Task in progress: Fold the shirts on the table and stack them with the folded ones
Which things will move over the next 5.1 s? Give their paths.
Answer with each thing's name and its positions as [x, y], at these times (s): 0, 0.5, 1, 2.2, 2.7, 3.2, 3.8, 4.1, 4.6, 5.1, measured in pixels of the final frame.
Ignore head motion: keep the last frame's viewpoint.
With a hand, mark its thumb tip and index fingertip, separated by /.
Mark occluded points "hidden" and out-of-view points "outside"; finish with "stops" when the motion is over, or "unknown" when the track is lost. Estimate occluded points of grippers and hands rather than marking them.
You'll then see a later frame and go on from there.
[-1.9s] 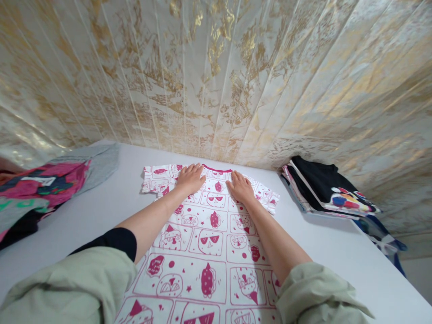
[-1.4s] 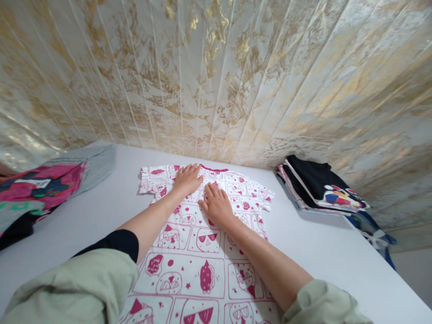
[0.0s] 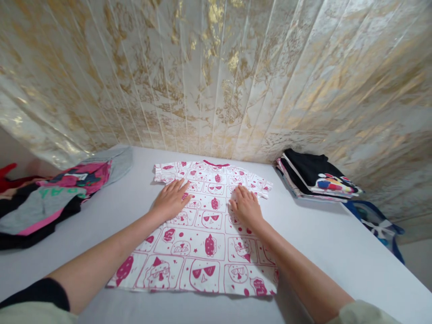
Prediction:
left hand: [190, 196]/[188, 183] [188, 195]/[188, 184] [197, 196]/[195, 186] [225, 197]/[224, 187] [233, 205]/[232, 193] [233, 205]/[233, 193] [231, 205]/[232, 193] [231, 204]/[232, 193] [215, 196]/[214, 185] [191, 190]/[191, 179]
right hand: [230, 201]/[234, 189] [238, 228]/[239, 210] [248, 221]/[247, 207] [261, 210]/[259, 199] [261, 236]/[261, 221] [271, 257]/[264, 241] [230, 193]/[229, 186] stops

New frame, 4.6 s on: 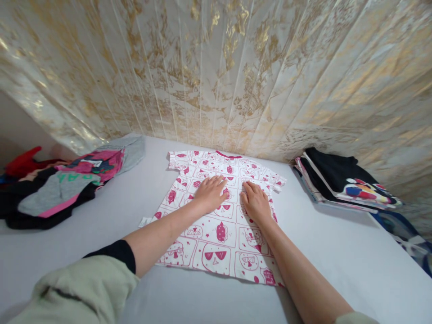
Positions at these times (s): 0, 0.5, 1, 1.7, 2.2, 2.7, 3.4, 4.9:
left hand: [228, 193]/[227, 181] [202, 184]/[202, 173] [198, 187]/[197, 176] [180, 173]/[180, 164] [174, 155]/[174, 158] [186, 154]/[185, 152] [196, 156]/[198, 156] [194, 152]/[196, 149]
right hand: [243, 192]/[243, 183] [244, 193]/[243, 184] [244, 193]/[243, 184] [191, 170]/[193, 162] [186, 172]/[188, 163] [190, 170]/[189, 163] [209, 162]/[209, 153] [197, 167]/[195, 162]

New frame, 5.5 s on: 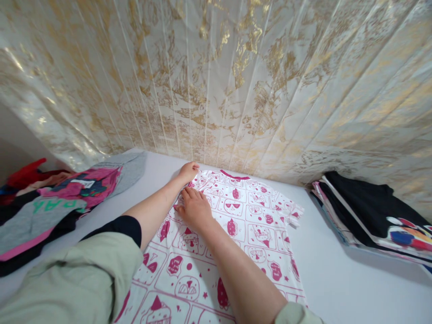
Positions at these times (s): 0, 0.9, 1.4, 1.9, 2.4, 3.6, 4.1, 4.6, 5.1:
left hand: [196, 170]/[200, 168] [197, 170]/[200, 170] [197, 170]/[200, 170] [211, 174]/[211, 170] [222, 187]/[219, 187] [285, 232]/[280, 214] unknown
right hand: [177, 205]/[181, 191] [170, 213]/[180, 195] stops

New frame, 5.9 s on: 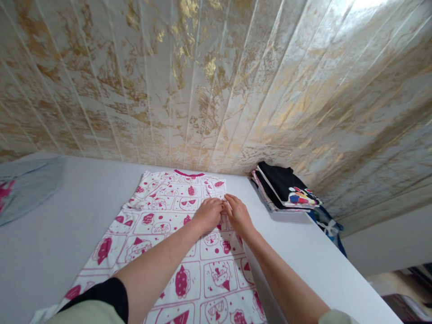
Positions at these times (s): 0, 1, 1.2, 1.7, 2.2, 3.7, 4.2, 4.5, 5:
white T-shirt with pink cartoon print: [182, 230] [183, 232] [183, 232] [183, 232] [183, 232] [183, 232] [178, 234] stops
left hand: [219, 212]/[227, 209] [215, 204]/[216, 197] [212, 199]/[214, 195] [212, 198]/[210, 192] [196, 191]/[190, 183] [159, 190]/[162, 183] [137, 186]/[138, 182] [137, 202]/[129, 206] [163, 195]/[165, 191]
right hand: [225, 203]/[222, 197] [217, 188]/[219, 181] [214, 187]/[215, 180] [209, 192]/[210, 182] [207, 191]/[209, 183] [162, 204]/[163, 190] [152, 213]/[154, 197] [152, 213]/[154, 198] [171, 190]/[171, 179]

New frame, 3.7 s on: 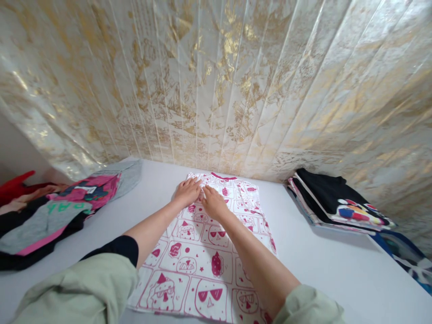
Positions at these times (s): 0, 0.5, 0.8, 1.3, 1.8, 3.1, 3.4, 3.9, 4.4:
white T-shirt with pink cartoon print: [216, 227] [213, 228] [211, 228] [214, 227] [219, 228] [229, 229] stops
left hand: [200, 187]/[202, 181] [184, 182]/[184, 179] [184, 194]/[179, 196] [203, 190]/[205, 187] [194, 221]/[193, 218] [208, 228]/[210, 211] [210, 233]/[209, 214] [210, 284]/[217, 266] [191, 319]/[206, 309]
right hand: [203, 197]/[203, 187] [195, 203]/[197, 191] [195, 203]/[196, 192] [210, 186]/[210, 178] [216, 190]/[210, 189] [217, 194]/[217, 188] [217, 194]/[216, 187] [219, 193]/[219, 185] [223, 199]/[222, 191]

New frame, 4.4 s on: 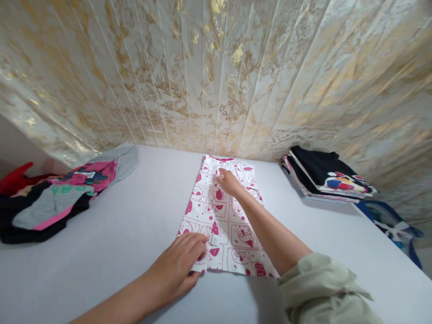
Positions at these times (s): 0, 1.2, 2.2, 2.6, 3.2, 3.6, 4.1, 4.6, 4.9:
white T-shirt with pink cartoon print: [224, 205] [225, 208] [229, 210] [229, 210] [220, 209] [218, 209] [218, 210] [214, 207] [214, 208]
left hand: [192, 271]/[203, 263] [219, 226]/[219, 230] [230, 198]/[229, 206] [229, 194]/[228, 200] [211, 176]/[215, 178] [212, 177]/[215, 179] [214, 182]/[220, 182] [217, 189]/[225, 189] [218, 191]/[227, 192]
right hand: [217, 178]/[217, 172] [266, 223]/[262, 221] [253, 186]/[257, 189] [252, 184]/[253, 182] [224, 180]/[225, 178] [220, 181]/[222, 180] [256, 222]/[254, 222] [237, 255]/[228, 248] [231, 274]/[225, 262]

